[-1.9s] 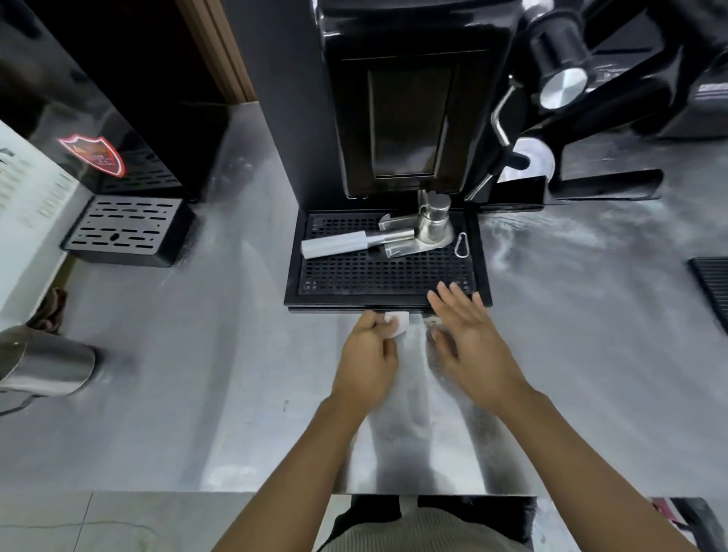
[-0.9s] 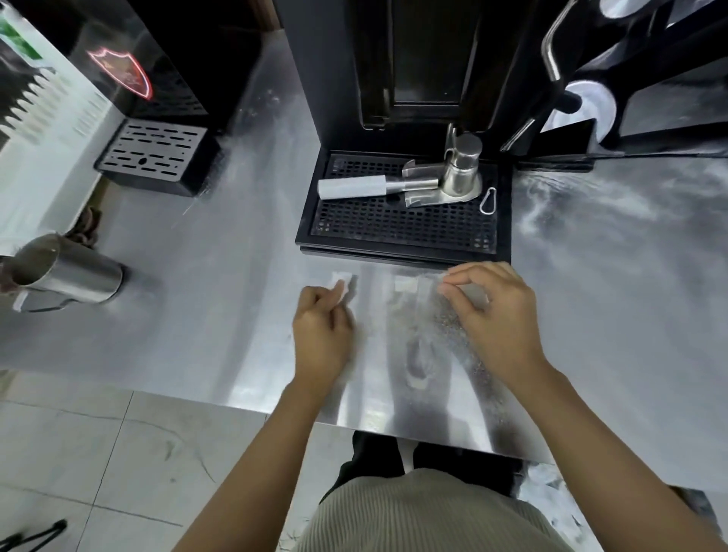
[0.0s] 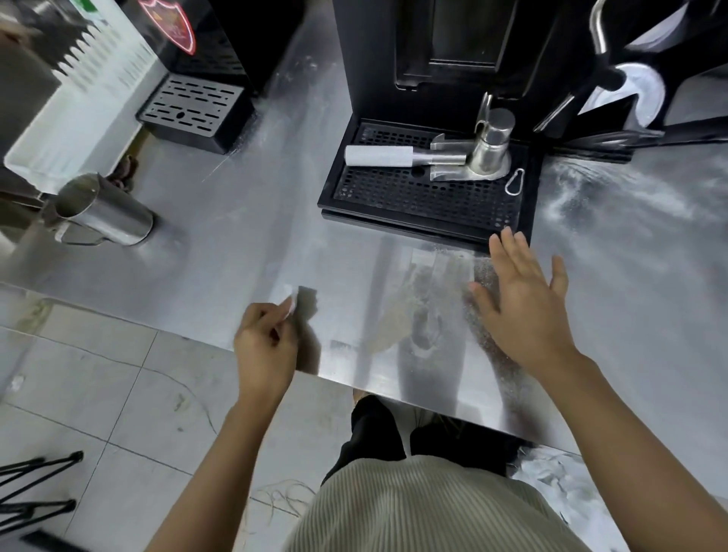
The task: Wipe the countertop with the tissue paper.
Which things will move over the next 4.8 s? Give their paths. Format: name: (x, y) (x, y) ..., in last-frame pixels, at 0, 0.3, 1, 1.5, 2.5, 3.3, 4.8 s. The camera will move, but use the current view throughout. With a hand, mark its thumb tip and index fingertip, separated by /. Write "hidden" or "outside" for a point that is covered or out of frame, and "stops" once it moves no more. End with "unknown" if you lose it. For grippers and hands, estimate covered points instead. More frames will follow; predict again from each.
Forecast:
white folded tissue paper: (290, 300) (388, 329) (432, 337) (471, 349) (358, 266) (471, 266) (478, 259)
left hand: (284, 321)/(293, 302) (379, 358)/(388, 327) (423, 360)/(436, 335) (460, 371)/(472, 346) (354, 287)/(358, 267) (456, 279)/(468, 266) (465, 270)/(477, 256)
right hand: (476, 280)/(497, 235) (480, 277)/(496, 232) (527, 293)/(516, 273) (527, 284)/(525, 280) (525, 286)/(519, 231) (525, 302)/(518, 236) (582, 310)/(569, 284)

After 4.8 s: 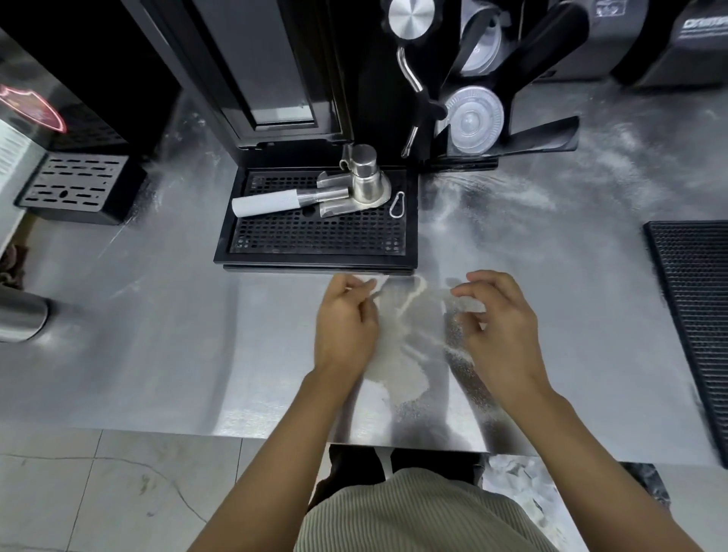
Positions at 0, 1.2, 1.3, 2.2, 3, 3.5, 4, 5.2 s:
white folded tissue paper: (374, 285) (328, 337) (378, 345) (446, 381) (365, 317) (412, 300) (472, 303) (388, 340)
left hand: (363, 298)/(374, 282) (319, 363)/(328, 336) (367, 372)/(378, 343) (446, 400)/(448, 386) (357, 336)/(372, 335) (403, 316)/(410, 296) (455, 317)/(468, 301) (381, 348)/(379, 374)
right hand: (470, 314)/(451, 294) (454, 331)/(453, 317) (452, 332)/(451, 318) (486, 336)/(482, 323) (527, 338)/(521, 325) (528, 334)/(523, 321) (533, 342)/(528, 330) (641, 388)/(621, 350)

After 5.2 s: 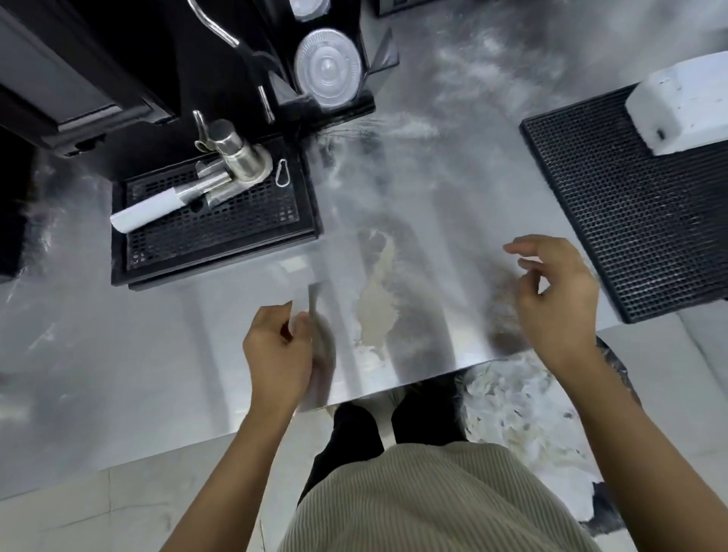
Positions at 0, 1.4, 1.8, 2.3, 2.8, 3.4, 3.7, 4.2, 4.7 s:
white folded tissue paper: (301, 307) (418, 322) (389, 263) (445, 271) (521, 294) (542, 270) (585, 298) (547, 297) (461, 312)
left hand: (299, 317)/(299, 342) (415, 327)/(414, 317) (386, 275)/(388, 286) (440, 288)/(447, 276) (519, 308)/(530, 307) (525, 285)/(538, 271) (563, 306)/(579, 291) (534, 310)/(548, 289) (453, 324)/(468, 310)
right hand: (535, 276)/(508, 248) (591, 242)/(581, 227) (603, 238)/(590, 227) (605, 239)/(592, 225) (625, 237)/(607, 219) stops

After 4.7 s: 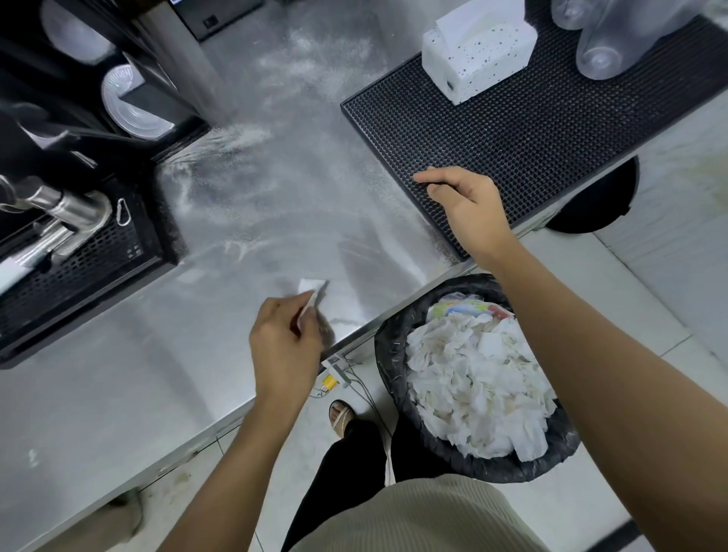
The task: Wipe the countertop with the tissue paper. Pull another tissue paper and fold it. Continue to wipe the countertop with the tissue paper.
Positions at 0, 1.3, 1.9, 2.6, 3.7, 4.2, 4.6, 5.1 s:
white folded tissue paper: (309, 296) (363, 282) (183, 312) (80, 339) (114, 328) (103, 309) (241, 290) (237, 238)
left hand: (304, 309)/(316, 292) (362, 276)/(370, 266) (170, 293)/(195, 293) (49, 307)/(77, 310) (105, 329)/(98, 299) (96, 326)/(99, 305) (247, 309)/(249, 282) (247, 279)/(240, 243)
right hand: (434, 187)/(415, 178) (432, 186)/(413, 180) (210, 292)/(203, 290) (103, 345)/(97, 335) (139, 317)/(121, 297) (206, 266)/(193, 259) (275, 215)/(270, 212) (287, 209)/(277, 203)

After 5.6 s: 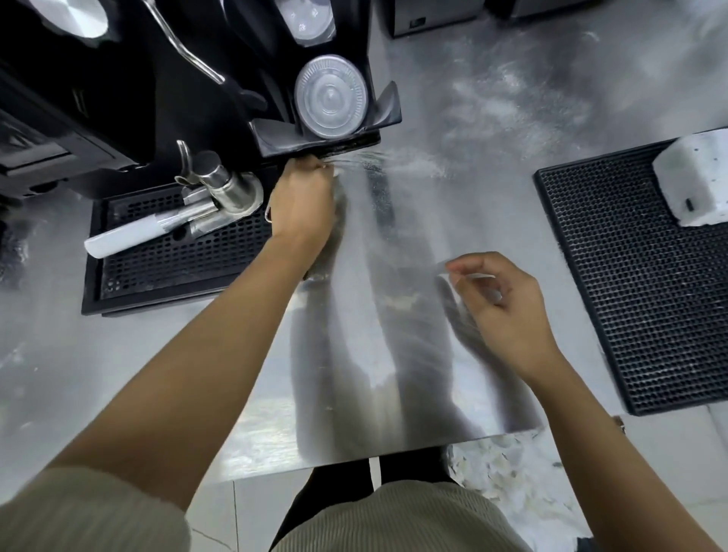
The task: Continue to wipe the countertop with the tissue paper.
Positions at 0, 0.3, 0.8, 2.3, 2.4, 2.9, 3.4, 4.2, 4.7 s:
white folded tissue paper: (348, 230) (332, 204) (322, 170) (365, 159) (396, 170) (411, 123) (422, 161) (436, 130) (446, 126)
left hand: (310, 192)/(316, 187) (338, 234)/(345, 206) (321, 202)/(327, 193) (356, 183)/(369, 164) (378, 186)/(395, 171) (391, 154)/(414, 143) (406, 154)/(422, 146) (421, 148)/(436, 132) (420, 138)/(436, 123)
right hand: (456, 277)/(449, 270) (443, 277)/(434, 269) (527, 225)/(515, 214) (543, 218)/(532, 212) (544, 218)/(532, 213) (545, 219)/(532, 215) (545, 217)/(532, 213) (545, 217)/(534, 215) (567, 193)/(559, 180)

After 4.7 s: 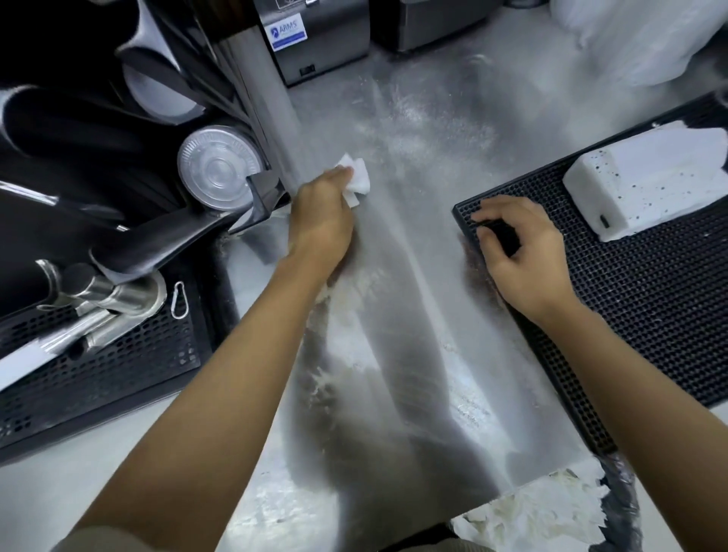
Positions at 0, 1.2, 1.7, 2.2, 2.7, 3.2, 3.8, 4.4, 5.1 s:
white folded tissue paper: (353, 178) (319, 127) (400, 106) (311, 99) (382, 78) (434, 85) (438, 101) (441, 156) (415, 91)
left hand: (328, 195)/(343, 175) (304, 151)/(308, 131) (372, 124)/(390, 103) (290, 111)/(302, 94) (351, 94)/(371, 76) (408, 98)/(429, 94) (407, 106)/(430, 100) (407, 149)/(443, 144) (404, 94)/(420, 78)
right hand: (484, 230)/(474, 218) (484, 208)/(478, 193) (482, 208)/(476, 195) (481, 207)/(475, 198) (481, 207)/(475, 199) (495, 144)/(499, 119) (501, 141)/(506, 118) (503, 137)/(507, 118) (502, 132)/(501, 119)

